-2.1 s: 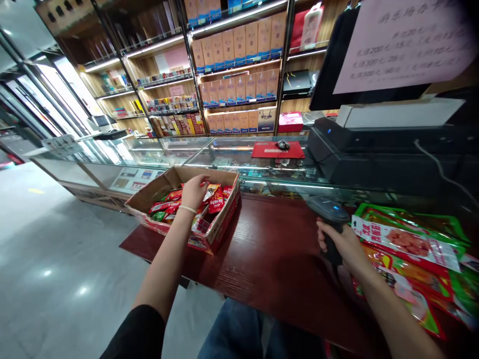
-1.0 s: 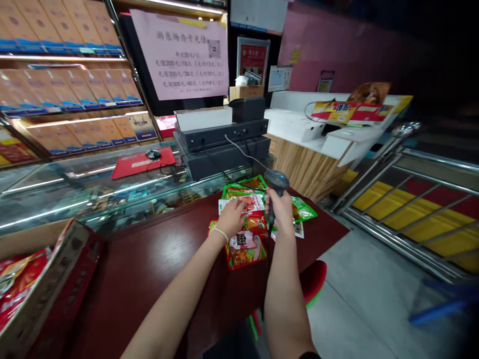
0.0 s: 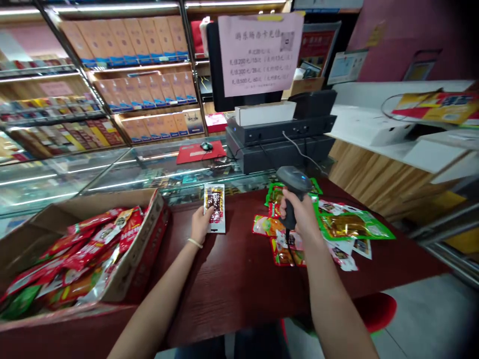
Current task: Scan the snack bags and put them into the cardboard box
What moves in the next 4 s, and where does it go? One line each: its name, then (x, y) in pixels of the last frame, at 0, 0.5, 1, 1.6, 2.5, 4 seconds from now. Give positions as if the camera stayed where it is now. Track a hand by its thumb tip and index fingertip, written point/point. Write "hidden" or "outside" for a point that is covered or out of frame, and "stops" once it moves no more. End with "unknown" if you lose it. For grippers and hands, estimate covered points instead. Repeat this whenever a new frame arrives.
black handheld barcode scanner: (293, 188) (240, 214) (240, 214) (247, 208) (257, 203) (300, 216)
white and red snack bag: (215, 207) (208, 211) (208, 211) (193, 188) hidden (116, 225)
left hand: (214, 207)/(214, 210) (203, 212)/(204, 214) (204, 212)/(203, 218) (185, 199)/(190, 193) (106, 215)/(115, 206) (232, 215)/(230, 213)
right hand: (285, 190)/(285, 195) (234, 221)/(240, 211) (234, 222)/(240, 219) (239, 214)/(246, 218) (248, 208)/(252, 209) (289, 222)/(294, 227)

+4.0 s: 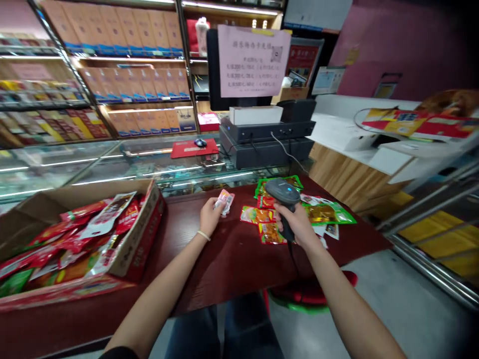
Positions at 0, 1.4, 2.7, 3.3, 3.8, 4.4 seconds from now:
black handheld barcode scanner: (283, 199) (227, 203) (217, 213) (299, 226) (332, 230) (266, 201)
small pale pink snack packet: (224, 202) (193, 199) hidden hidden hidden hidden
red-edged orange snack packet: (271, 233) (271, 233) (271, 233) (271, 233) (281, 232) (205, 195)
left hand: (226, 202)/(224, 202) (193, 199)/(194, 199) (82, 217)/(92, 210) (243, 226)/(247, 218) (277, 242)/(277, 225) (203, 196)/(202, 193)
right hand: (274, 204)/(278, 209) (223, 210)/(227, 205) (207, 221)/(215, 221) (290, 233)/(296, 238) (322, 234)/(324, 236) (259, 208)/(264, 213)

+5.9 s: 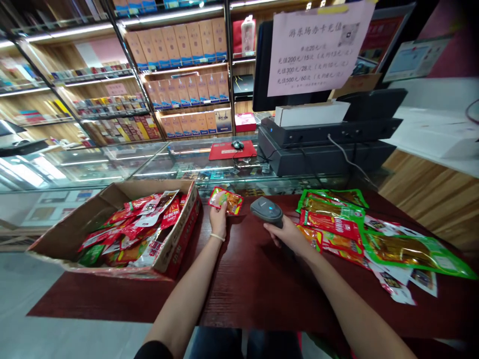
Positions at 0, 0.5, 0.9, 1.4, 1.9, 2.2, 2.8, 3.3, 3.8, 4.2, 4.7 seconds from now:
black handheld barcode scanner: (268, 215) (273, 217) (277, 213) (320, 201) (363, 202) (353, 198) (301, 206) (287, 209) (289, 207) (277, 214) (276, 216)
red-edged orange snack packet: (226, 200) (167, 173) (155, 193) (142, 213) stops
small red and orange snack packet: (311, 238) (311, 238) (311, 238) (311, 238) (318, 237) (304, 229) (243, 210) (225, 208) (229, 205) stops
left hand: (227, 202)/(223, 199) (159, 182)/(160, 178) (152, 198)/(158, 190) (237, 196)/(238, 193) (309, 242)/(308, 226) (292, 223)/(290, 220) (237, 211)/(232, 202) (219, 202)/(235, 203) (235, 210)/(236, 207) stops
right hand: (263, 224)/(269, 223) (265, 223)/(273, 230) (268, 219)/(276, 228) (311, 204)/(312, 206) (352, 201)/(354, 208) (342, 200)/(345, 206) (293, 209)/(292, 209) (281, 214)/(280, 214) (282, 212)/(283, 213) (271, 222)/(277, 222) (269, 225)/(275, 223)

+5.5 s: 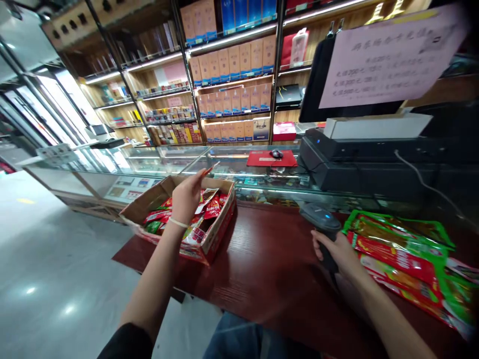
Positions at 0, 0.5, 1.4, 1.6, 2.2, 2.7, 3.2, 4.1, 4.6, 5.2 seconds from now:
black handheld barcode scanner: (321, 226) (336, 224) outside outside (443, 229) (330, 225) (315, 230) (327, 228) (326, 228) (347, 225)
long red snack packet: (394, 261) (394, 261) (415, 263) (413, 261) (295, 212) (264, 206) (263, 206) (270, 204) (205, 174) hidden
left hand: (203, 183)/(205, 171) (209, 188)/(212, 185) (404, 273)/(409, 258) (409, 269)/(402, 258) (287, 205)/(290, 209) (262, 208)/(260, 207) (266, 211)/(263, 209) (271, 207)/(266, 205) (203, 183)/(205, 173) (225, 190)/(225, 185)
right hand: (310, 232)/(318, 240) (324, 227)/(327, 229) outside outside (423, 226)/(419, 231) (322, 230)/(320, 231) (309, 236)/(314, 233) (318, 232)/(324, 239) (316, 234)/(321, 241) (335, 226)/(337, 231)

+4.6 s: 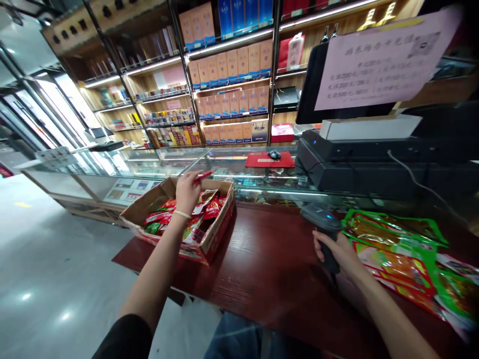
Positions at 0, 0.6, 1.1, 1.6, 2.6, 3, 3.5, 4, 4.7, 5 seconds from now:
black handheld barcode scanner: (323, 226) (342, 223) outside outside (316, 228) (312, 231) (315, 229) (320, 227) (310, 228) (319, 224)
small red and orange snack packet: hidden hidden (400, 258) (411, 266) (268, 210) (267, 210) (268, 210) (259, 198) hidden hidden
left hand: (201, 184)/(204, 175) (224, 191)/(223, 186) (364, 238)/(369, 231) (407, 278)/(410, 270) (271, 214)/(269, 210) (269, 215)/(268, 210) (269, 213)/(267, 208) (258, 200)/(257, 195) (202, 193)/(204, 190) (228, 193)/(230, 188)
right hand: (313, 232)/(318, 239) (330, 224)/(333, 229) (458, 236)/(466, 247) outside (310, 233)/(316, 225) (305, 237)/(312, 238) (308, 235)/(313, 234) (309, 231)/(316, 241) (300, 231)/(307, 239) (311, 228)/(319, 234)

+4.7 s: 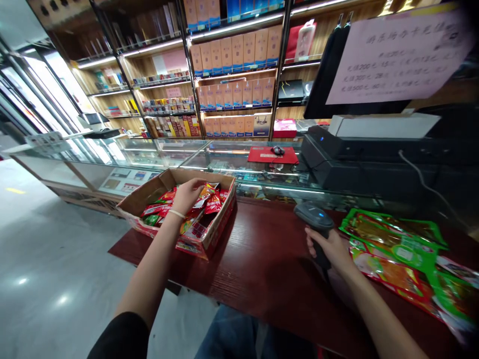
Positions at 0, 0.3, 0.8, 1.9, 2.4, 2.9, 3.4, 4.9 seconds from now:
black handheld barcode scanner: (315, 226) (325, 223) outside outside (449, 298) (343, 283) (343, 293) (450, 316)
large green snack bag: (458, 297) (458, 297) (458, 297) outside (295, 242) (263, 228) (262, 225) (170, 201)
left hand: (203, 187)/(206, 183) (233, 187)/(234, 182) (361, 226)/(365, 222) (441, 292)/(458, 290) (282, 234)/(279, 226) (263, 227)/(261, 223) (264, 226)/(261, 221) (271, 212)/(276, 203)
right hand: (305, 229)/(311, 238) (317, 226)/(324, 233) (476, 258)/outside outside (418, 296)/(428, 309) (333, 296)/(341, 276) (332, 309)/(338, 300) (422, 321)/(434, 325)

